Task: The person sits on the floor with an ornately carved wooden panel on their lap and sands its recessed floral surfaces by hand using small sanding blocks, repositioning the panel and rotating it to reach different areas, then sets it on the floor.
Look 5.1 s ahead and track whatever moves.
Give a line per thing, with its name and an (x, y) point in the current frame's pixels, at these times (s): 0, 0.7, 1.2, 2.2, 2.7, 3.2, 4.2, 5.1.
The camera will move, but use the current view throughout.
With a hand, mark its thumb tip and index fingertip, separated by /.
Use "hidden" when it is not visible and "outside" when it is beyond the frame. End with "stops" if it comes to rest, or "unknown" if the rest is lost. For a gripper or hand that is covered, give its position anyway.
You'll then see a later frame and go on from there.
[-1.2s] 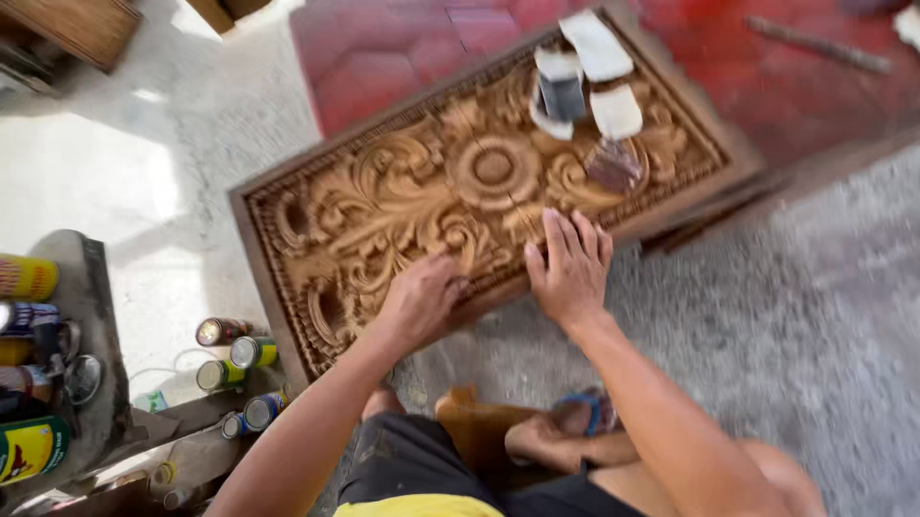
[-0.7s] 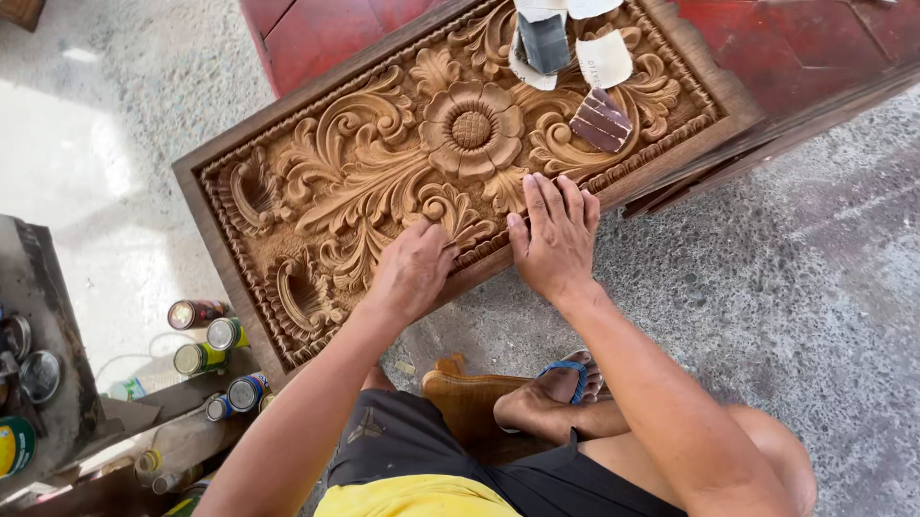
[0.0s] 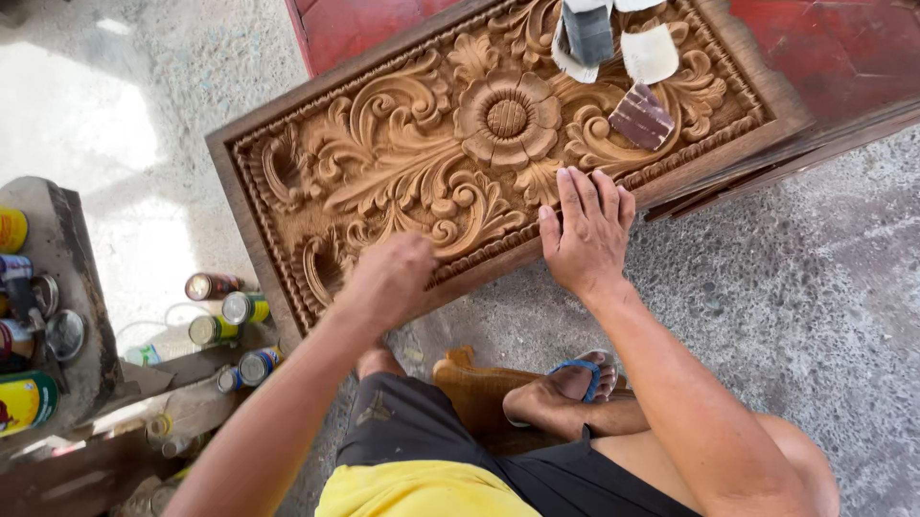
carved wooden panel: (477, 136) (477, 136) (477, 136) (477, 136) (477, 136) (477, 136) (477, 136) (459, 149)
small folded maroon sandpaper piece: (466, 240) (456, 243) (467, 230) (488, 270) (454, 228) (451, 254) (453, 250) (625, 231)
left hand: (446, 252)/(434, 250) (470, 244)/(457, 238) (470, 235)/(458, 230) (473, 327)/(458, 268) (358, 320)/(280, 268) (360, 319)/(282, 268) (353, 314)/(283, 269) (314, 305)/(285, 280)
right hand: (544, 208)/(564, 167) (543, 208)/(562, 167) (545, 204)/(568, 160) (488, 284)/(474, 269) (444, 249)/(461, 246) (444, 261)/(457, 249) (465, 242)/(476, 231) (605, 231)/(621, 223)

